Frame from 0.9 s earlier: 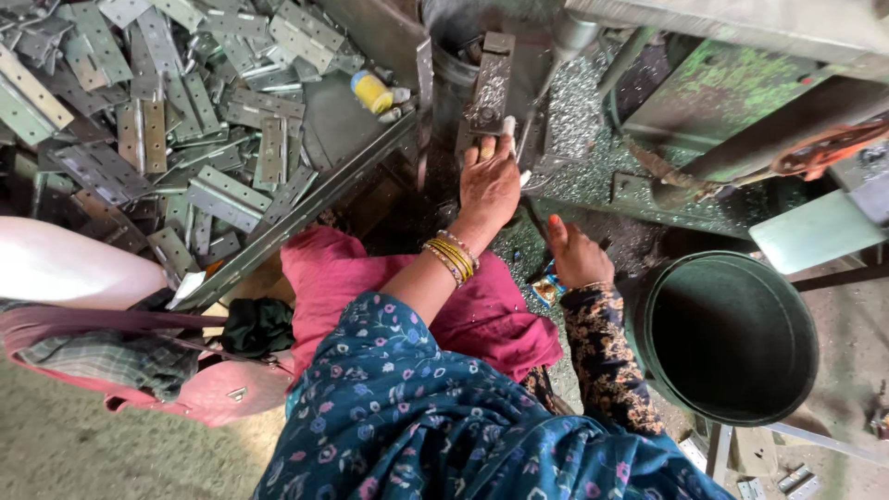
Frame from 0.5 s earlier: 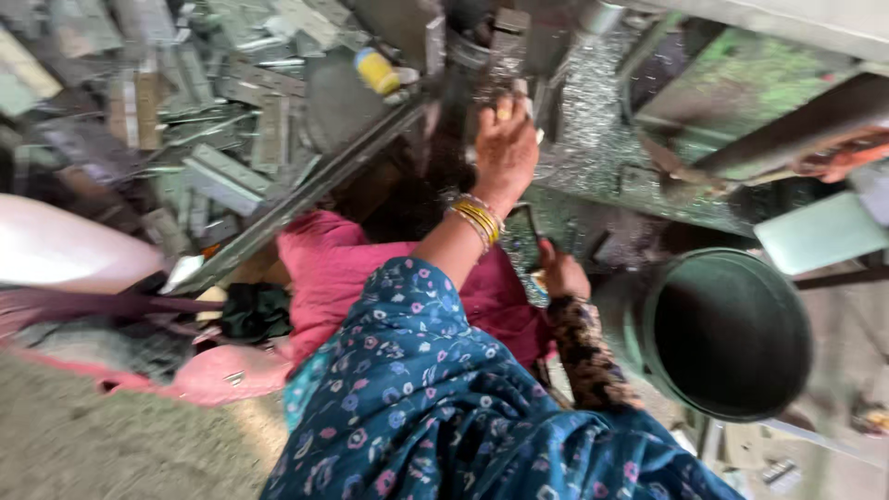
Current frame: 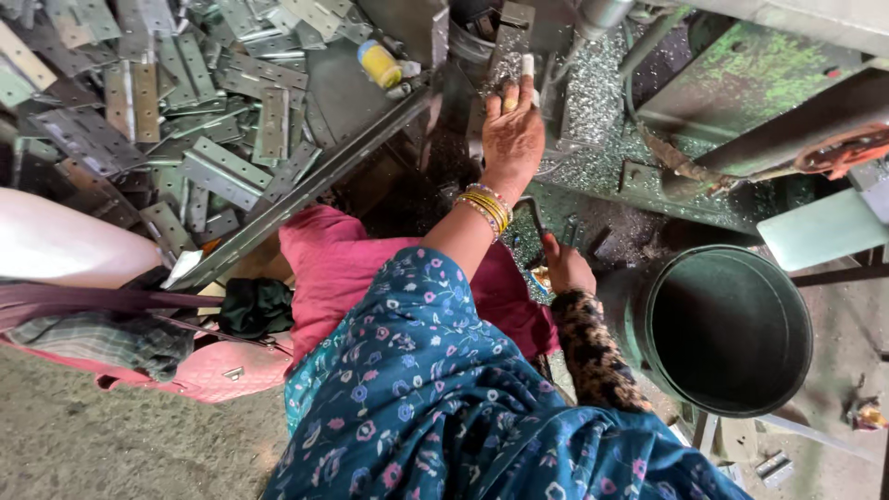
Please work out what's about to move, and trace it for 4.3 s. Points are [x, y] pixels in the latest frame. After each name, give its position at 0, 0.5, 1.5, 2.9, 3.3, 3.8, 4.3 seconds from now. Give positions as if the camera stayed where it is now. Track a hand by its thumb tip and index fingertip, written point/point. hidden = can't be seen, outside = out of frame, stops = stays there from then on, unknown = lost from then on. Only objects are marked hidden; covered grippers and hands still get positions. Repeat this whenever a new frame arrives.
metal lever handle: [536, 222] [542, 217] [550, 217] [539, 218] [581, 245] [581, 245] [556, 219]
steel hinge: [533, 81] [537, 68] [537, 51] hidden hidden hidden hidden
steel hinge: hidden hidden hidden [286, 112] [493, 147] [501, 179] [532, 127]
left hand: [534, 121]/[528, 116] [535, 108]/[527, 98] [538, 86]/[529, 81] [305, 128]/[300, 120] [479, 158]/[476, 132] [492, 179]/[497, 171] [538, 151]/[523, 123]
right hand: [550, 233]/[558, 252] [560, 224]/[568, 253] [563, 222]/[572, 251] [543, 237]/[563, 252] [512, 199]/[534, 164] [531, 197]/[540, 169] [554, 234]/[570, 230]

